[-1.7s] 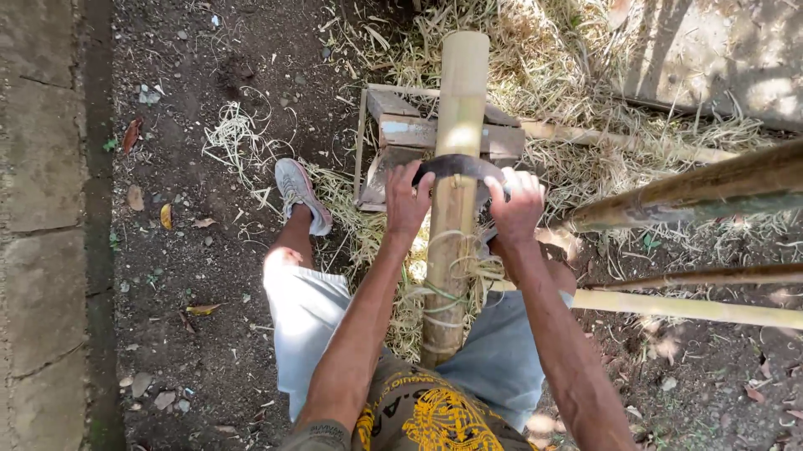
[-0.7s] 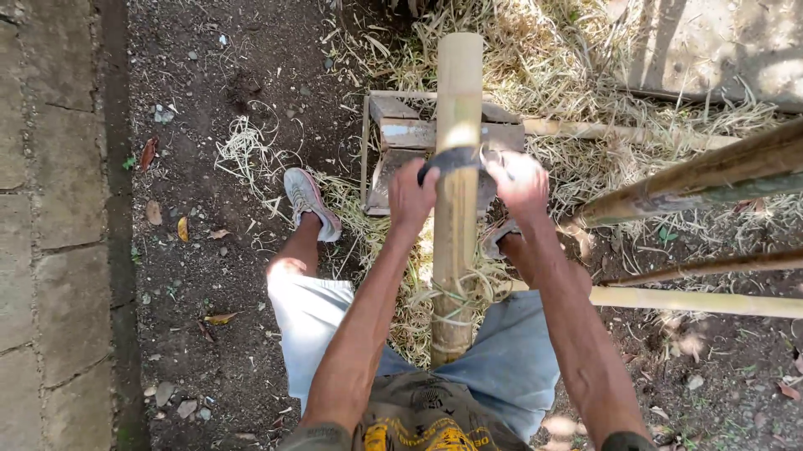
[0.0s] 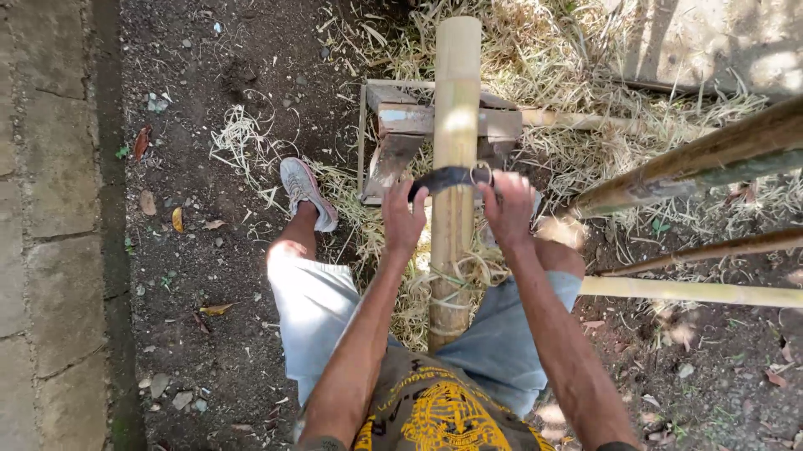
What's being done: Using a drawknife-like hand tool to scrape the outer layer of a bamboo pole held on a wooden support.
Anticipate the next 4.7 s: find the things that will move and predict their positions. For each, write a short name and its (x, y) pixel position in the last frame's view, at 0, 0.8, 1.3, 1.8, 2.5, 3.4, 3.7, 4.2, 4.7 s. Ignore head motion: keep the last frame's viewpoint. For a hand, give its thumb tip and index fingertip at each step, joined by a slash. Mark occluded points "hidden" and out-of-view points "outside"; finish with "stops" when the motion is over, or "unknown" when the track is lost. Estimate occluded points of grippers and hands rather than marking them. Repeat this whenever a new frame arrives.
curved dark sickle blade: (454, 175) (460, 149) (459, 136) (457, 241) (472, 87) (459, 240) (463, 198) (448, 109) (451, 218)
left hand: (423, 188)/(413, 183) (428, 163)/(425, 171) (428, 148)/(422, 146) (425, 255)/(415, 253) (435, 101)/(425, 99) (428, 255)/(417, 256) (429, 214)/(425, 222) (417, 124)/(408, 110) (421, 230)/(413, 218)
right hand: (481, 184)/(492, 174) (485, 154)/(498, 144) (484, 148)/(495, 135) (480, 251)/(485, 237) (496, 97)/(502, 93) (483, 247)/(491, 235) (486, 204)/(499, 201) (473, 120)/(486, 106) (478, 226)/(488, 220)

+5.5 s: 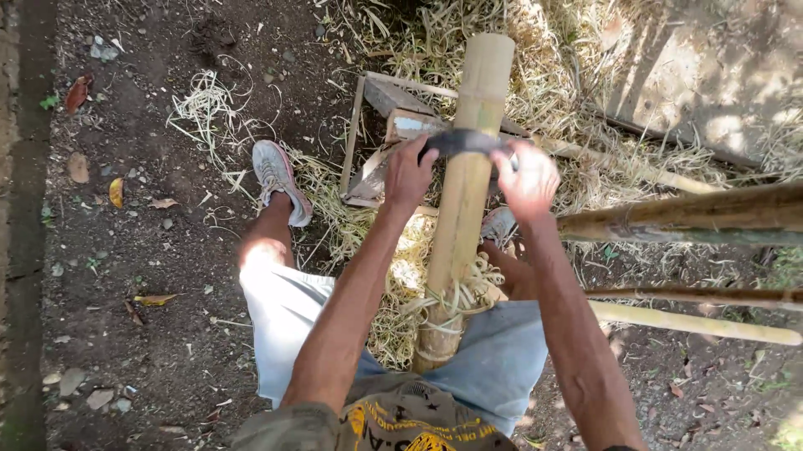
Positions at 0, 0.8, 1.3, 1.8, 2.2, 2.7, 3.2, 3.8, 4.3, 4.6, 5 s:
curved dark sickle blade: (468, 140) (449, 234) (461, 216) (489, 98) (470, 174) (453, 264) (478, 131) (452, 222) (451, 265) (452, 270) (453, 236)
left hand: (432, 149)/(426, 138) (417, 243)/(412, 231) (425, 233)/(420, 237) (452, 115)/(445, 99) (437, 186)/(430, 169) (420, 276)/(412, 258) (441, 144)/(433, 134) (422, 229)/(415, 214) (418, 280)/(409, 263) (419, 282)/(410, 265) (421, 243)/(413, 225)
right hand: (494, 154)/(509, 145) (475, 242)/(488, 242) (483, 224)/(495, 212) (515, 107)/(528, 104) (495, 183)/(511, 179) (478, 271)/(493, 258) (500, 143)/(513, 136) (480, 232)/(491, 228) (484, 289)/(487, 273) (481, 290)/(487, 276) (476, 249)/(490, 244)

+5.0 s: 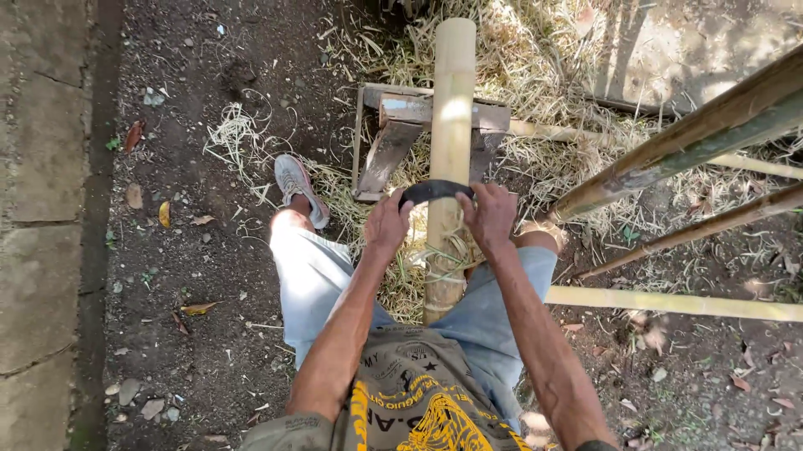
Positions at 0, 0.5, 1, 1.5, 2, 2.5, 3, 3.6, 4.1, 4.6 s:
curved dark sickle blade: (438, 189) (434, 221) (439, 227) (449, 199) (466, 201) (453, 217) (450, 105) (528, 174) (516, 213) (525, 205)
thick scraped bamboo pole: (449, 170) (449, 170) (449, 170) (449, 170) (441, 165) (432, 166) (429, 132) (444, 126) (444, 115) (444, 124)
left hand: (411, 201)/(403, 188) (413, 232)/(401, 229) (412, 234)/(399, 226) (422, 224)/(403, 200) (463, 284)/(420, 241) (444, 297)/(428, 269) (452, 201)/(418, 181) (474, 168)/(474, 162) (421, 258)/(431, 249) (441, 281)/(455, 268)
right hand: (459, 195)/(471, 189) (462, 225)/(468, 215) (466, 230)/(469, 215) (473, 221)/(479, 212) (462, 239)/(464, 236) (447, 248)/(446, 234) (452, 146)/(456, 163) (498, 210)/(498, 213) (492, 237)/(493, 244) (525, 236)/(504, 241)

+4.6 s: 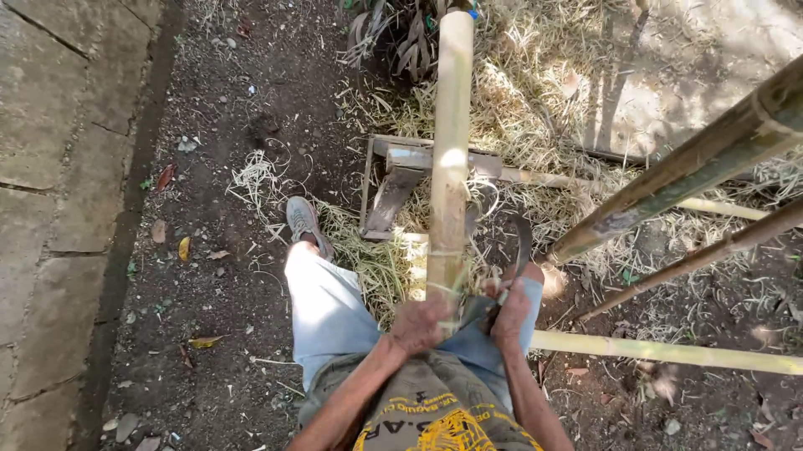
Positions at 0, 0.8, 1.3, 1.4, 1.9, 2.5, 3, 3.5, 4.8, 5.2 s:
curved dark sickle blade: (522, 251) (494, 199) (450, 160) (450, 165) (444, 151) (436, 227) (441, 243) (443, 158) (445, 184) (446, 176)
left hand: (438, 321)/(451, 309) (386, 242)/(383, 248) (412, 175)/(407, 152) (417, 175)/(411, 154) (415, 167)/(409, 158) (410, 238)/(405, 230) (411, 257)/(406, 255) (412, 171)/(408, 168) (418, 192)/(411, 192) (418, 186)/(412, 184)
right hand: (522, 280)/(503, 286) (495, 233)/(491, 246) (482, 183)/(482, 186) (474, 179)/(477, 181) (468, 154)/(475, 148) (465, 237)/(473, 230) (464, 250)/(476, 237) (467, 163)/(475, 159) (472, 191)/(475, 184) (470, 187)/(477, 182)

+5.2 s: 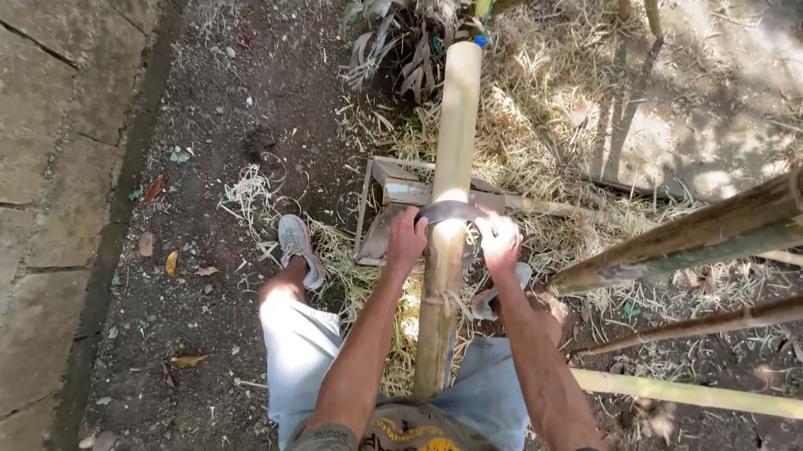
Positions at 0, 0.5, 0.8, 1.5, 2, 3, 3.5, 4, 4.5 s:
curved dark sickle blade: (453, 209) (454, 284) (456, 293) (454, 189) (446, 262) (451, 209) (450, 284) (452, 264) (458, 211)
left hand: (424, 218)/(417, 216) (421, 299)/(421, 301) (425, 299)/(420, 292) (425, 208)/(421, 203) (415, 267)/(412, 260) (424, 217)/(418, 213) (420, 288)/(412, 282) (421, 275)/(414, 274) (430, 215)/(423, 214)
right hand: (479, 222)/(485, 217) (479, 305)/(487, 293) (482, 309)/(490, 300) (480, 197)/(489, 189) (474, 269)/(484, 262) (476, 220)/(484, 212) (474, 295)/(481, 286) (473, 272)/(480, 262) (480, 224)/(488, 222)

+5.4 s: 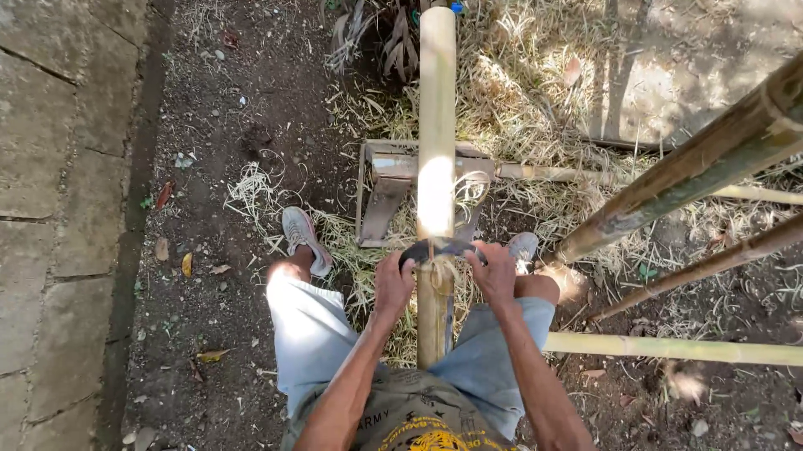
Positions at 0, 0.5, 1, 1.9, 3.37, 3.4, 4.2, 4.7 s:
curved dark sickle blade: (443, 247) (444, 185) (442, 191) (441, 244) (445, 232) (445, 226) (449, 265) (446, 219)
left hand: (409, 262)/(409, 259) (418, 192)/(410, 191) (416, 198)/(413, 199) (413, 256)/(410, 253) (416, 246)/(411, 244) (414, 239)/(410, 237) (420, 275)/(409, 266) (417, 233)/(416, 229)
right hand: (466, 254)/(474, 244) (468, 198)/(478, 192) (468, 201)/(475, 193) (469, 254)/(477, 244) (469, 240)/(481, 241) (468, 232)/(481, 237) (471, 280)/(484, 277) (466, 223)/(483, 230)

